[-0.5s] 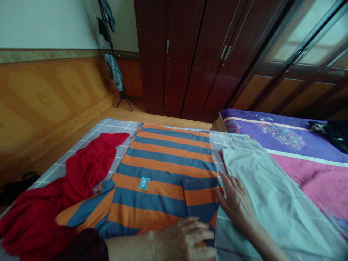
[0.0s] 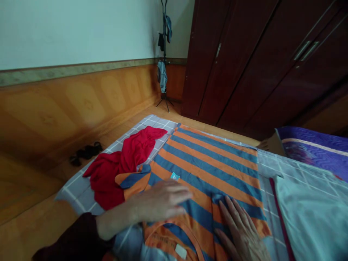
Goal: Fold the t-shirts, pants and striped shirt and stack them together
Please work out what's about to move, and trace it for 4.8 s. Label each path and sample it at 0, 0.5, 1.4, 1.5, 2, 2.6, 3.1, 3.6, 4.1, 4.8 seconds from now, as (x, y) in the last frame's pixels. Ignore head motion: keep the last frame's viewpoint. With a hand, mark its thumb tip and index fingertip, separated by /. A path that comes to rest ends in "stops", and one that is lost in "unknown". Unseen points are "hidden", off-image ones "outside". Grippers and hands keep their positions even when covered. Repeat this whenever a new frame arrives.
orange and blue striped shirt: (200, 181) (203, 180) (207, 181) (208, 180) (207, 180) (208, 181) stops
left hand: (187, 210)/(194, 197) (127, 178)/(125, 179) (147, 171)/(144, 172) (145, 167)/(141, 170) (142, 162)/(139, 160) (157, 161)/(157, 157) (159, 187)/(168, 186) (157, 196)/(162, 197) (162, 167)/(167, 162) (165, 165)/(164, 162)
right hand: (219, 229)/(221, 205) (191, 234)/(189, 208) (192, 231)/(190, 209) (193, 231)/(190, 209) (192, 228)/(190, 209) (192, 229)/(190, 209) (194, 228)/(190, 209) (194, 230)/(191, 210) (194, 231)/(190, 210) (196, 233)/(190, 211)

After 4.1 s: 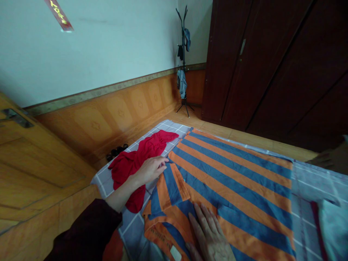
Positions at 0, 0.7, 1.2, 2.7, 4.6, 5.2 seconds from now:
orange and blue striped shirt: (211, 190) (211, 190) (210, 189) (209, 196) (211, 196) (218, 173)
left hand: (166, 167)/(171, 164) (170, 166)/(170, 163) (179, 194)/(180, 195) (135, 230)/(155, 226) (160, 187)/(170, 188) (196, 150)/(197, 149)
right hand: (191, 238)/(188, 214) (193, 241)/(188, 215) (193, 239)/(189, 214) outside outside (258, 166)/(269, 177)

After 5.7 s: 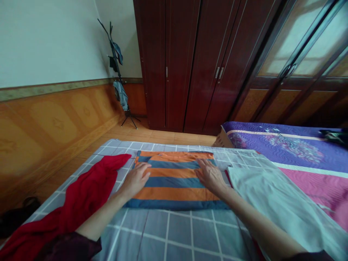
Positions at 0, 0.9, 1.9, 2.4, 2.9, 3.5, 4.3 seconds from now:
left hand: (149, 172)/(152, 166) (164, 194)/(165, 178) (165, 194)/(164, 177) (164, 193)/(164, 176) (163, 194)/(159, 176) (160, 179)/(152, 163) (165, 180)/(160, 166)
right hand: (197, 171)/(195, 162) (173, 156)/(174, 156) (158, 149)/(161, 149) (151, 157)/(153, 149) (147, 167)/(147, 162) (151, 170)/(151, 160) (161, 152)/(163, 152)

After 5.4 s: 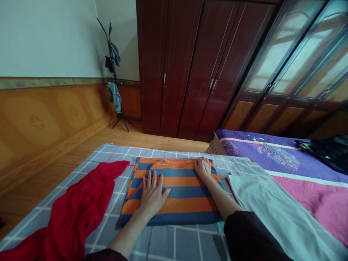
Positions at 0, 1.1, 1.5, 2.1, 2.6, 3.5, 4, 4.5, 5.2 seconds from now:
orange and blue striped shirt: (174, 187) (174, 190) (171, 190) (174, 191) (174, 191) (175, 190) (178, 190) (179, 190) (184, 188)
right hand: (196, 161)/(197, 162) (181, 213)/(181, 189) (228, 200)/(227, 193) (240, 217)/(238, 219) (235, 209)/(231, 207) (210, 199)/(213, 187) (200, 198)/(198, 188) (217, 186)/(212, 178) (194, 205)/(195, 188)

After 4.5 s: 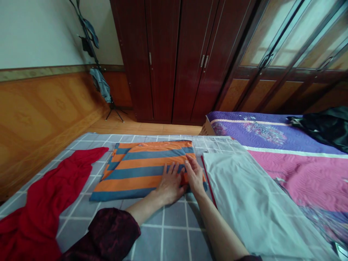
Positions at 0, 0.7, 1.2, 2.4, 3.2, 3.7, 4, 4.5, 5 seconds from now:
orange and blue striped shirt: (151, 168) (157, 166) (157, 166) (158, 168) (153, 167) (153, 168) (153, 167) (146, 168) (124, 169)
left hand: (188, 188)/(186, 169) (160, 187)/(161, 171) (141, 182)/(140, 167) (152, 153)/(152, 144) (124, 179)/(126, 165) (120, 175)/(119, 163) (114, 173)/(112, 162) (104, 166)/(104, 160) (100, 165)/(103, 160)
right hand: (186, 161)/(185, 155) (165, 179)/(169, 166) (167, 177)/(172, 163) (169, 176)/(176, 163) (167, 154)/(171, 145) (185, 158)/(189, 153) (192, 167)/(194, 166) (184, 163)/(183, 168) (109, 162)/(111, 160)

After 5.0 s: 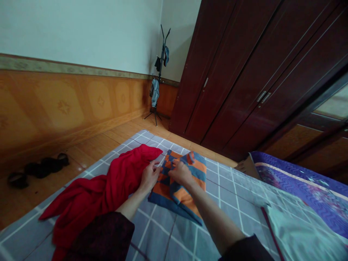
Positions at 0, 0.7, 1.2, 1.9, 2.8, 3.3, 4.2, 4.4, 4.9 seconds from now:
orange and blue striped shirt: (181, 183) (181, 181) (182, 183) (185, 185) (199, 210) (202, 209) (210, 216) (207, 217) (203, 216)
left hand: (160, 167)/(160, 163) (167, 177)/(165, 163) (161, 192)/(170, 178) (166, 195)/(171, 179) (169, 171)/(169, 175) (171, 174)/(169, 176) (204, 198)/(207, 189) (225, 211)/(230, 204) (214, 185)/(215, 178)
right hand: (173, 170)/(173, 168) (198, 212)/(190, 204) (208, 218)/(201, 208) (218, 223)/(210, 217) unknown

